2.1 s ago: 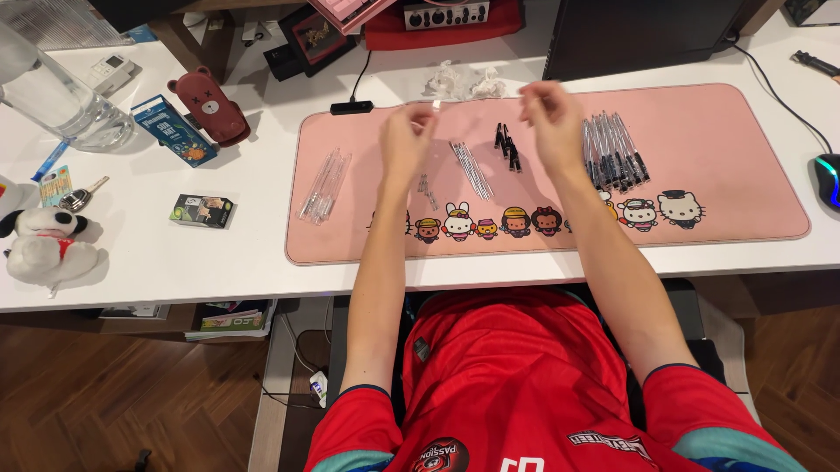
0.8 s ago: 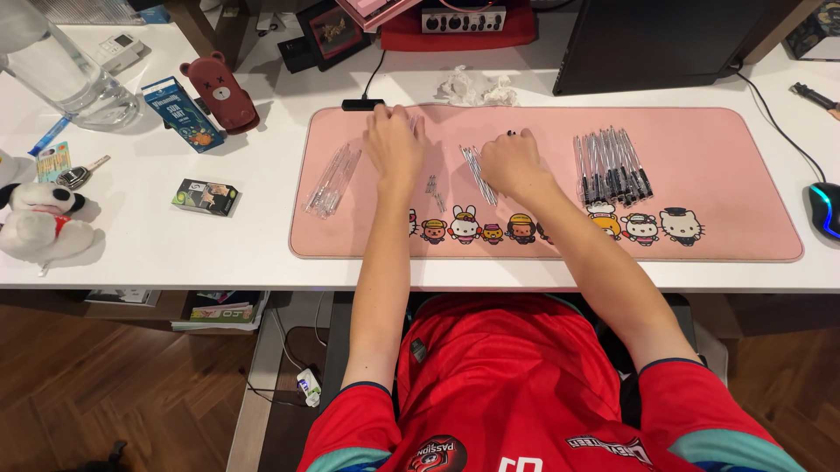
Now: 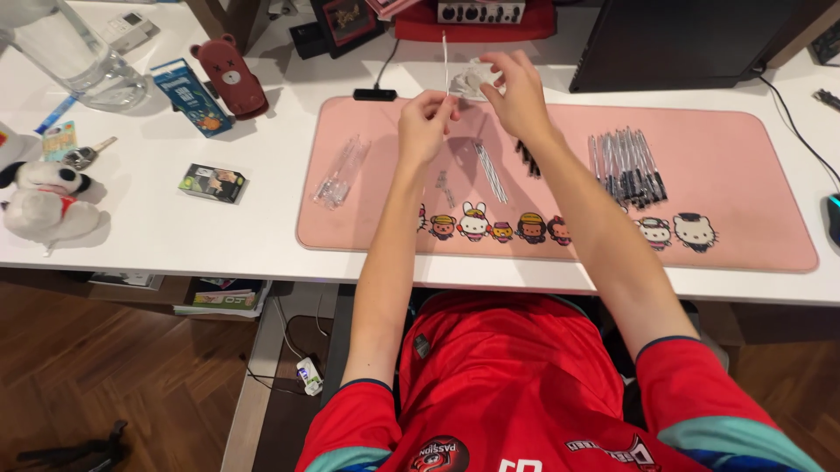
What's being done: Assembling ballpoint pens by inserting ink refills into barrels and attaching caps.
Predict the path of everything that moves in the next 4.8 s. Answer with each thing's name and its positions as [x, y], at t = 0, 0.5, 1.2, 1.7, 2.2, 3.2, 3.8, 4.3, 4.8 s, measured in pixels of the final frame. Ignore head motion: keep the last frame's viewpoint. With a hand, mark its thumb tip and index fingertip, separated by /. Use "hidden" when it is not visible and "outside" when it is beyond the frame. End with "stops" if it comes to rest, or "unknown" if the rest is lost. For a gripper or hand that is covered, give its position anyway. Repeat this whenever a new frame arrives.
thin white ink refill: [446, 68] [443, 64] [503, 80] [522, 92] [517, 109] [500, 125] [492, 109] [488, 126] [496, 130]
crumpled white tissue: [491, 84] [514, 79] [508, 91] [526, 105] [526, 108] [533, 103] [534, 106] stops
left hand: [452, 98]/[457, 104] [449, 95]/[453, 101] [493, 116]/[493, 111] [507, 128]/[509, 125] [515, 136]/[517, 125] [519, 122]/[523, 105] [514, 111]/[517, 96] [505, 108]/[502, 117] [519, 120]/[514, 127]
right hand: [485, 84]/[479, 61] [477, 81]/[471, 82] [504, 97]/[504, 80] [508, 105]/[506, 103] [519, 100]/[515, 100] [531, 95]/[523, 105] [529, 96]/[521, 102] [522, 100]/[517, 96] [520, 103]/[519, 106]

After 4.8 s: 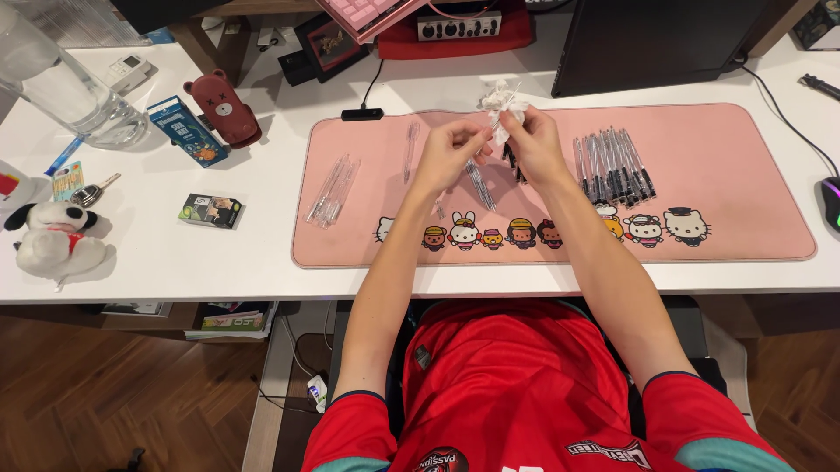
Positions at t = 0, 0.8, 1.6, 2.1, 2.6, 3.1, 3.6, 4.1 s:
thin white ink refill: [475, 142] [496, 125] [503, 124] [508, 118] [498, 100] [497, 127] [475, 112] [451, 80]
crumpled white tissue: [507, 121] [505, 123] [525, 110] [537, 105] [516, 112] [515, 110] [512, 80] [489, 91]
left hand: [496, 131]/[493, 137] [493, 142]/[491, 137] [496, 147]/[493, 142] [492, 146]/[488, 141] [485, 134]/[485, 131] [492, 145]/[491, 140] [456, 121]/[460, 122] [453, 110]/[454, 111]
right hand: [500, 113]/[499, 116] [496, 113]/[496, 112] [517, 104]/[516, 98] [530, 99]/[531, 96] [515, 109]/[513, 111] [507, 108]/[508, 113] [499, 75]/[503, 84] [477, 89]/[481, 79]

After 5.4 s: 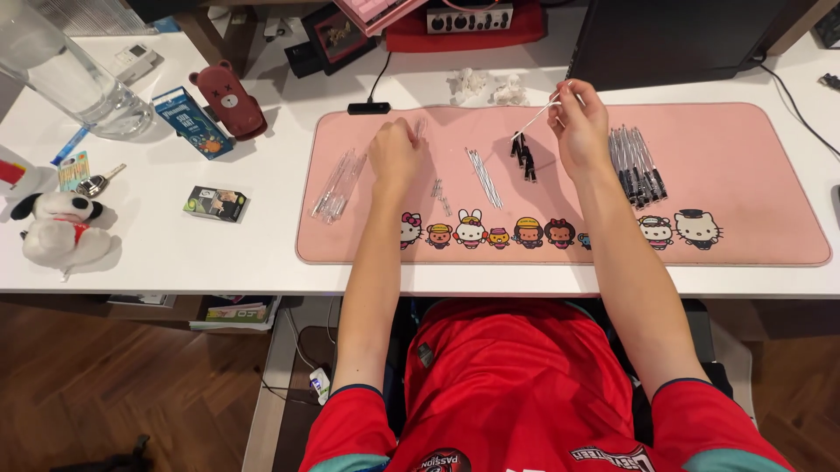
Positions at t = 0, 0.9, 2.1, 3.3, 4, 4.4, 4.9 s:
clear pen barrel: [417, 134] [475, 160] [475, 153] [440, 129] [418, 142] stops
thin white ink refill: [537, 115] [563, 104] [500, 138] [441, 130] [418, 143] stops
left hand: [417, 141]/[412, 144] [479, 157]/[483, 159] [481, 152]/[484, 146] [449, 131]/[442, 126] [421, 143]/[407, 146] [421, 137]/[408, 144] [421, 136]/[407, 143]
right hand: [563, 87]/[560, 90] [580, 82]/[583, 77] [511, 114]/[507, 115] [502, 134]/[494, 125] [531, 145]/[534, 136] [519, 131]/[520, 126] [521, 129]/[528, 125]

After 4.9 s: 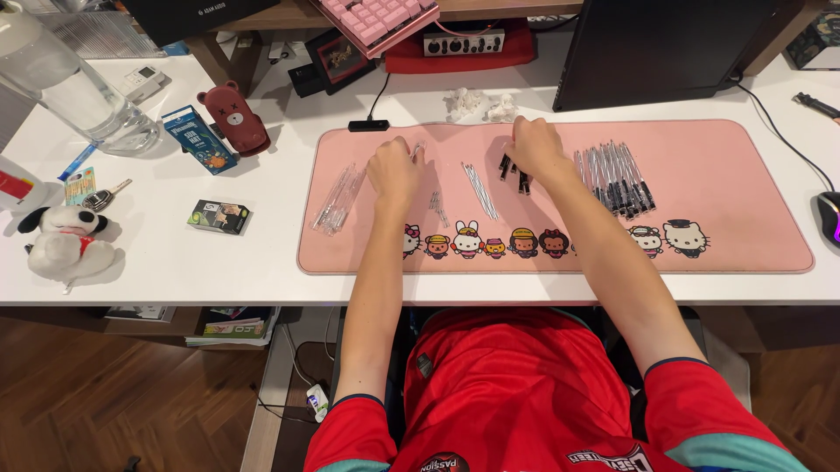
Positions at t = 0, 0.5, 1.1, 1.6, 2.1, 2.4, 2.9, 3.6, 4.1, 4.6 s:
clear pen barrel: [416, 155] [403, 172] stops
thin white ink refill: [416, 155] [404, 173] stops
crumpled white tissue: [501, 108] [501, 108] [501, 108] [509, 103] [481, 134] [482, 137] [491, 134] [491, 133] [502, 132] [493, 142]
black pen clicker cap: [513, 142] [483, 135] [454, 124] [458, 119] [475, 119] [487, 129] [493, 129] [472, 113] [486, 139] [480, 139]
left hand: [419, 151]/[407, 158] [476, 146]/[481, 152] [451, 137]/[452, 141] [453, 136]/[456, 137] [472, 135]/[469, 134] [478, 146]/[476, 145] [488, 144]/[484, 140] [462, 126]/[462, 126] [484, 146]/[482, 145] [480, 140]/[477, 133]
right hand: [515, 144]/[522, 141] [491, 121]/[483, 115] [496, 100]/[503, 84] [507, 97]/[509, 95] [484, 138]/[480, 125] [485, 134]/[483, 132] [492, 129]/[490, 135] [493, 130]/[490, 129] [505, 126]/[498, 125] [496, 138]/[491, 140]

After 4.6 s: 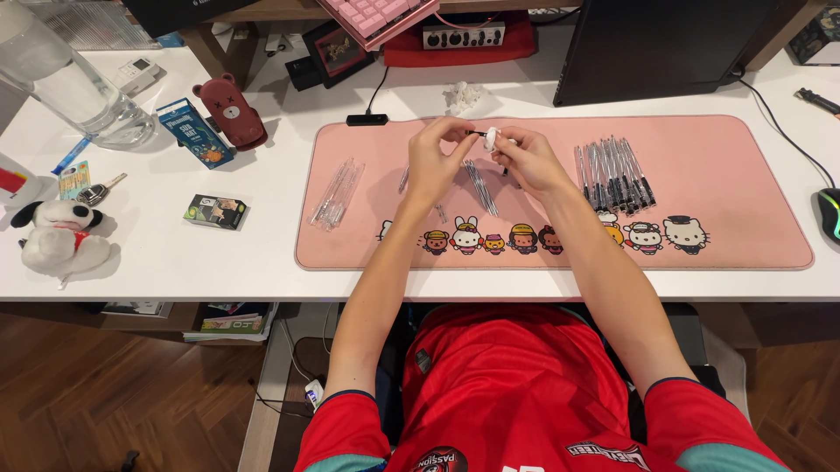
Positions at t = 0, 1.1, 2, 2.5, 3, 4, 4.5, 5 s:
clear pen barrel: [404, 180] [404, 180] [404, 180] [404, 180] [404, 180] [404, 180] [404, 180] [422, 162]
thin white ink refill: [404, 180] [404, 180] [404, 180] [404, 180] [404, 180] [404, 180] [404, 180] [422, 162]
crumpled white tissue: [492, 138] [488, 131] [493, 132] [498, 127] [497, 128] [497, 128] [511, 121] [507, 102]
black pen clicker cap: [479, 134] [479, 133] [485, 141] [490, 137] [488, 136] [489, 137] [471, 113] [453, 109]
left hand: [479, 135]/[476, 128] [487, 140]/[475, 133] [487, 150]/[479, 147] [485, 141]/[488, 144] [484, 142]/[483, 138] [484, 140]/[488, 151] [460, 130]/[470, 136] [446, 123]/[453, 133]
right hand: [495, 134]/[490, 135] [490, 130]/[487, 126] [494, 129]/[490, 127] [500, 124]/[495, 121] [501, 125]/[497, 123] [499, 124]/[496, 123] [507, 115]/[506, 114] [498, 106]/[508, 91]

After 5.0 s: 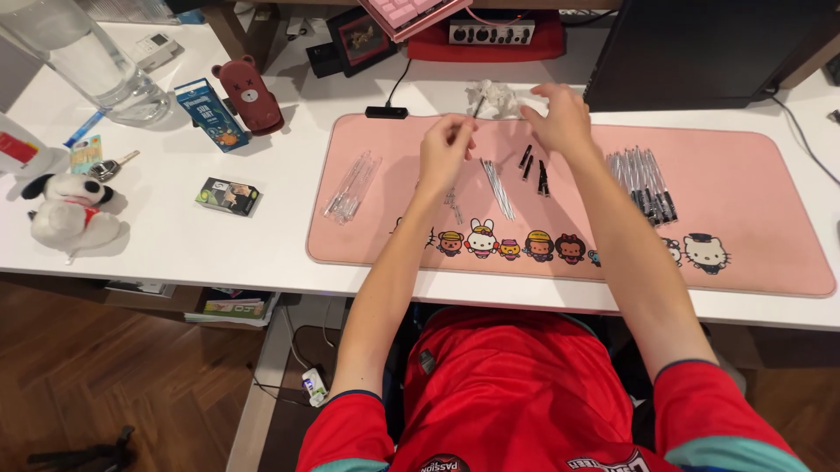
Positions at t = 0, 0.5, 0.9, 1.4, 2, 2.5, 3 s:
clear pen barrel: [440, 154] [451, 145] [459, 139] [511, 166] [514, 159] [505, 161] [502, 162]
thin white ink refill: [440, 155] [451, 145] [459, 139] [511, 166] [514, 159] [502, 163] [501, 164]
black pen clicker cap: [478, 108] [518, 135] [536, 132] [555, 126] [546, 133] [530, 139] [526, 135]
left hand: [470, 121]/[476, 131] [466, 124]/[464, 124] [463, 146]/[456, 143] [518, 157]/[518, 165] [518, 154]/[514, 163] [514, 159]/[514, 157] [510, 154]/[512, 153]
right hand: [522, 107]/[533, 92] [534, 125]/[535, 117] [554, 120]/[559, 114] [572, 111]/[575, 111] [553, 120]/[559, 121] [542, 124]/[542, 126] [535, 129]/[533, 119]

